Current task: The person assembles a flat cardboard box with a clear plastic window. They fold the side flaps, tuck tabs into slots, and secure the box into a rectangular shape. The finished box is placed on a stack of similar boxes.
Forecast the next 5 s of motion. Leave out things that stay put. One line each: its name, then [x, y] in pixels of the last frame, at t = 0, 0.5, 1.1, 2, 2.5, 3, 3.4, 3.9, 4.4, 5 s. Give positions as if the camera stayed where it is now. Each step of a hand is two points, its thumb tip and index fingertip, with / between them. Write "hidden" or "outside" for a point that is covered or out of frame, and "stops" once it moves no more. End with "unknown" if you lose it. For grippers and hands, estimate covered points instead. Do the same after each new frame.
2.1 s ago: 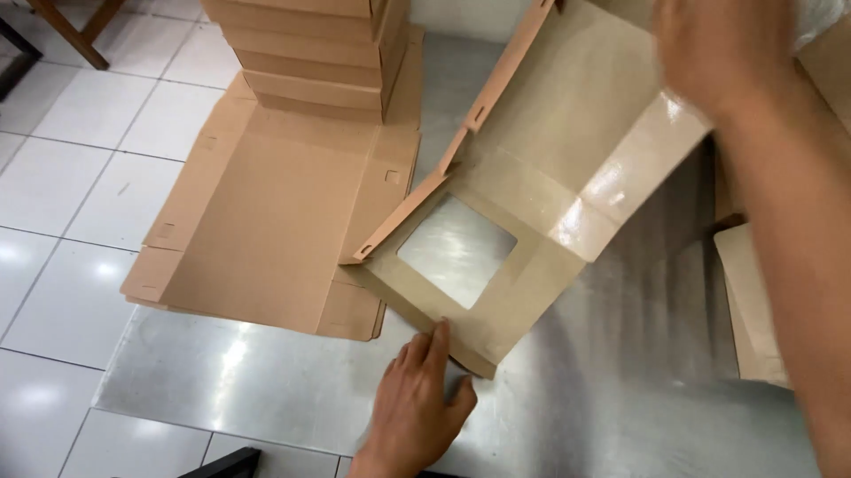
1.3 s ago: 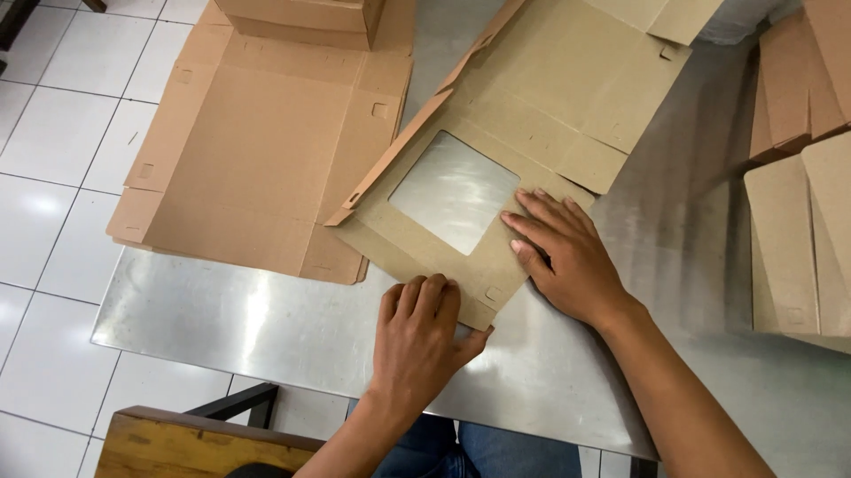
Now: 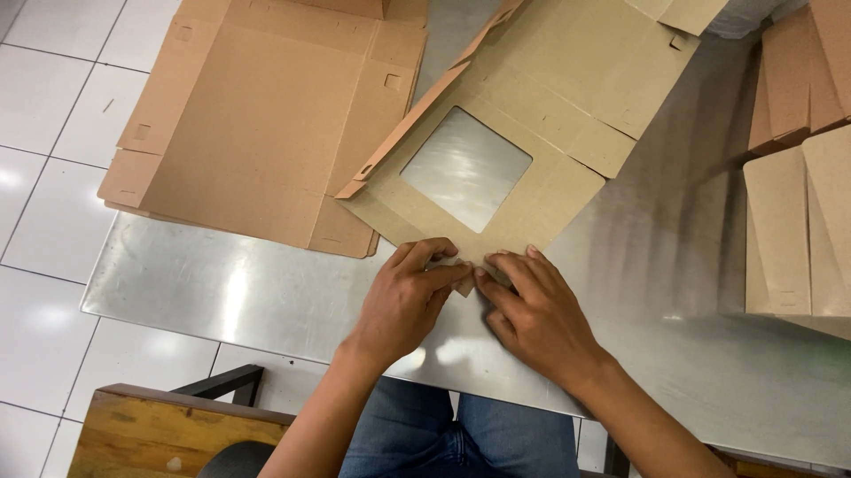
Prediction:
brown cardboard box with clear window: [531, 100] [529, 97] [531, 98] [530, 100] [542, 99] [551, 95] [546, 92] [535, 89] [531, 91] [536, 100]
left hand: [459, 281]/[469, 271] [456, 279]/[465, 272] [456, 281]/[465, 271] [452, 276]/[469, 274] [474, 291]/[470, 279] [521, 281]/[482, 274] [507, 263]/[494, 277] [489, 251]/[480, 262] [470, 251]/[480, 222] [468, 259]/[482, 238]
right hand: [496, 297]/[477, 280] [486, 313]/[463, 304] [494, 295]/[478, 275] [485, 292]/[480, 276] [499, 333]/[481, 326] [610, 200]/[586, 166] [600, 196]/[563, 172] [560, 169]/[556, 163] [540, 168]/[560, 151] [558, 208]/[542, 199]

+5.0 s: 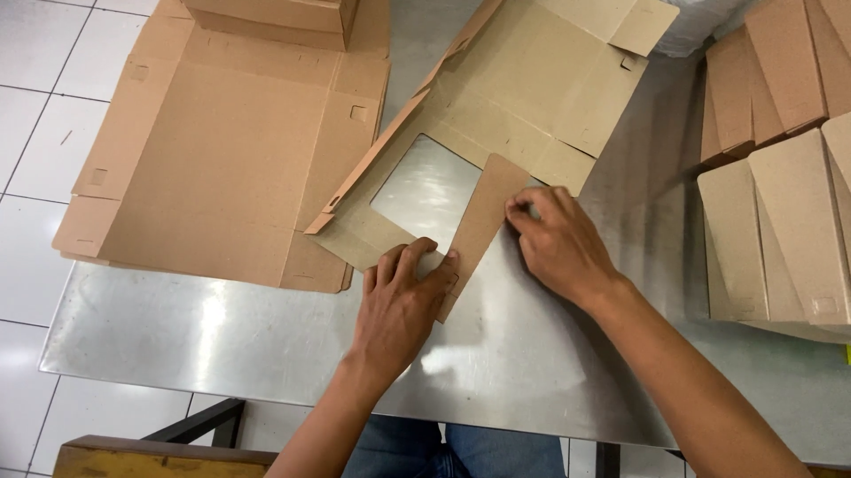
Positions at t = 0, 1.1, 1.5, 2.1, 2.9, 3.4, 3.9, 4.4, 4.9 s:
brown cardboard box with clear window: [496, 126] [492, 126] [496, 124] [489, 129] [494, 126] [492, 147] [464, 205] [458, 203] [456, 203]
left hand: [441, 285]/[453, 263] [438, 285]/[452, 263] [437, 288]/[451, 265] [436, 288]/[450, 265] [436, 289]/[451, 266] [434, 312]/[450, 295] [446, 347]/[434, 309] [512, 323]/[471, 291] [517, 329]/[472, 280]
right hand: [526, 228]/[510, 220] [501, 233]/[505, 234] [530, 187]/[531, 183] [480, 263]/[477, 255] [509, 216]/[510, 213] [558, 226]/[544, 187] [527, 332]/[506, 293] [543, 300]/[518, 285] [547, 305]/[537, 264]

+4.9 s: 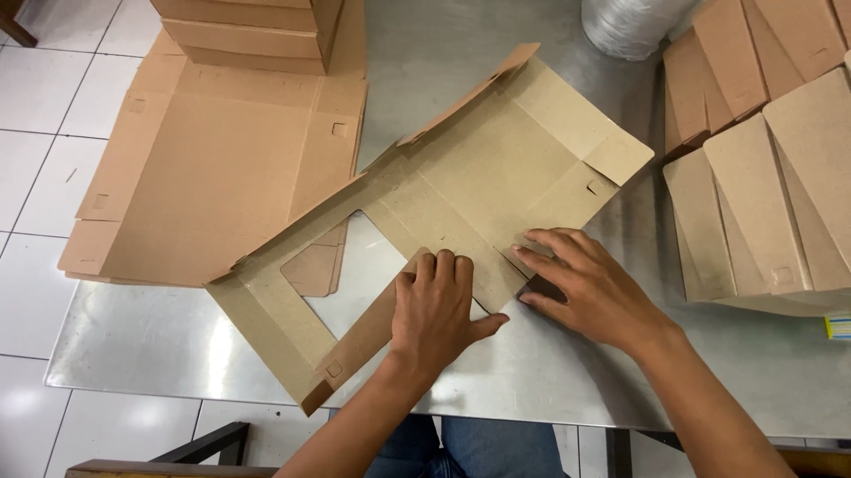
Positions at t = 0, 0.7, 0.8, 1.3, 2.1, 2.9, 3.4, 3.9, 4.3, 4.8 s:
left hand: [500, 321]/[455, 277] [474, 270]/[454, 275] [464, 259]/[450, 265] [441, 261]/[447, 250] [441, 260]/[445, 251] [429, 267]/[443, 253] stops
right hand: [524, 294]/[512, 256] [499, 255]/[491, 240] [494, 253]/[487, 235] [494, 265]/[480, 252] [471, 294]/[452, 285] [494, 277]/[477, 263] [484, 276]/[473, 260] [487, 282]/[468, 268] [498, 265]/[486, 250] [462, 297]/[449, 285]

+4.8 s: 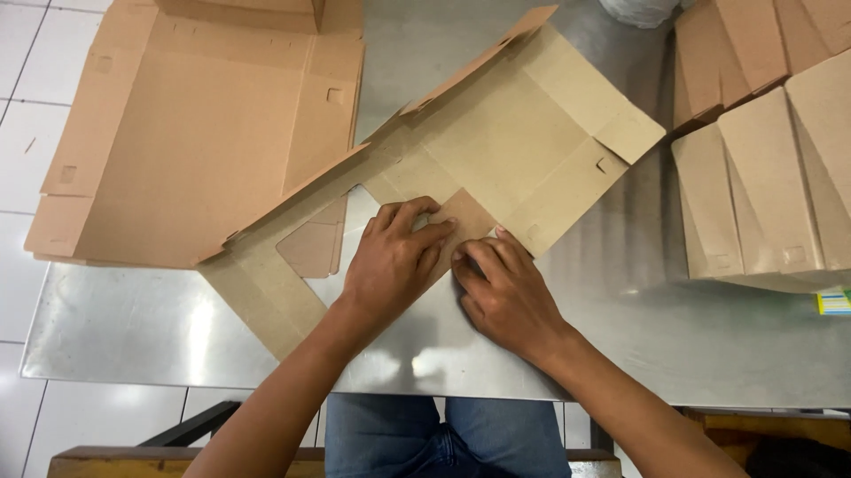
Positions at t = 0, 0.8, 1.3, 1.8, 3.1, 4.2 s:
brown cardboard box with clear window: [428, 177] [414, 203] [395, 206] [394, 204] [395, 186] [390, 186]
left hand: [437, 242]/[449, 230] [421, 286]/[420, 273] [476, 317]/[436, 272] [475, 257]/[457, 256] [454, 217]/[460, 209] [452, 219]/[458, 209]
right hand: [470, 277]/[456, 265] [600, 247]/[575, 201] [603, 236]/[584, 211] [573, 187]/[575, 183] [488, 248]/[479, 242] [578, 181]/[568, 168]

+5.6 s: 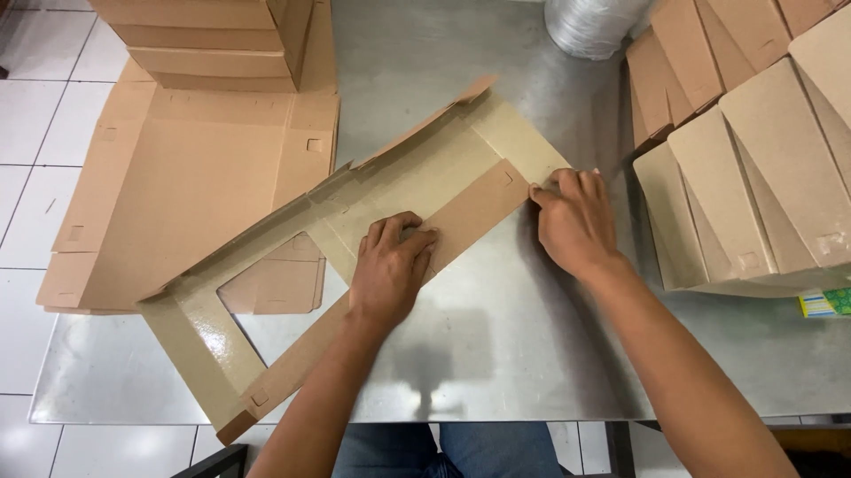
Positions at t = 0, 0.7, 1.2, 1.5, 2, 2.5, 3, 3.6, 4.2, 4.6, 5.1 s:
brown cardboard box with clear window: [368, 223] [320, 259] stops
left hand: [427, 251]/[432, 240] [415, 297]/[407, 289] [485, 269]/[484, 259] [485, 255]/[484, 226] [487, 255]/[488, 232] stops
right hand: [545, 205]/[536, 197] [571, 291]/[548, 248] [550, 253]/[547, 242] [522, 228]/[543, 231] [527, 238]/[536, 226] [510, 274]/[497, 267] [551, 255]/[536, 251] [522, 258]/[521, 259] [537, 251]/[535, 252] [534, 249]/[537, 249] [512, 266]/[509, 267]

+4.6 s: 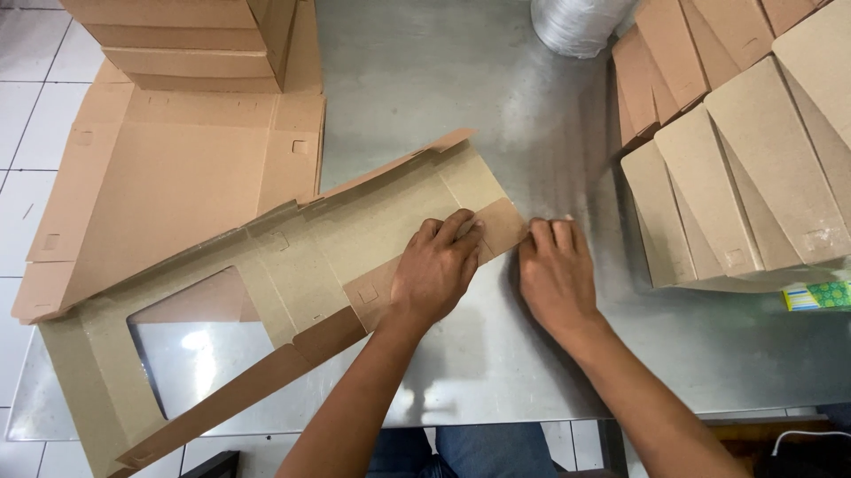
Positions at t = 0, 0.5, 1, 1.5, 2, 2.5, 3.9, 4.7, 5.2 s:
brown cardboard box with clear window: [303, 262] [306, 261] [320, 282] [409, 303] [489, 197] [451, 159] [458, 150] [463, 149] [466, 140]
left hand: [474, 250]/[479, 231] [474, 250]/[479, 232] [494, 289]/[500, 271] [558, 449]/[569, 434] [510, 419]/[514, 348] [406, 333]/[400, 286] [416, 268]/[394, 225] [461, 269]/[456, 229] [543, 259]/[517, 262]
right hand: [524, 249]/[527, 248] [502, 266]/[499, 267] [547, 244]/[539, 212] [546, 288]/[570, 305] [590, 264]/[591, 280] [562, 228]/[580, 179] [551, 248]/[556, 204] [560, 230]/[550, 204] [545, 220]/[537, 197]

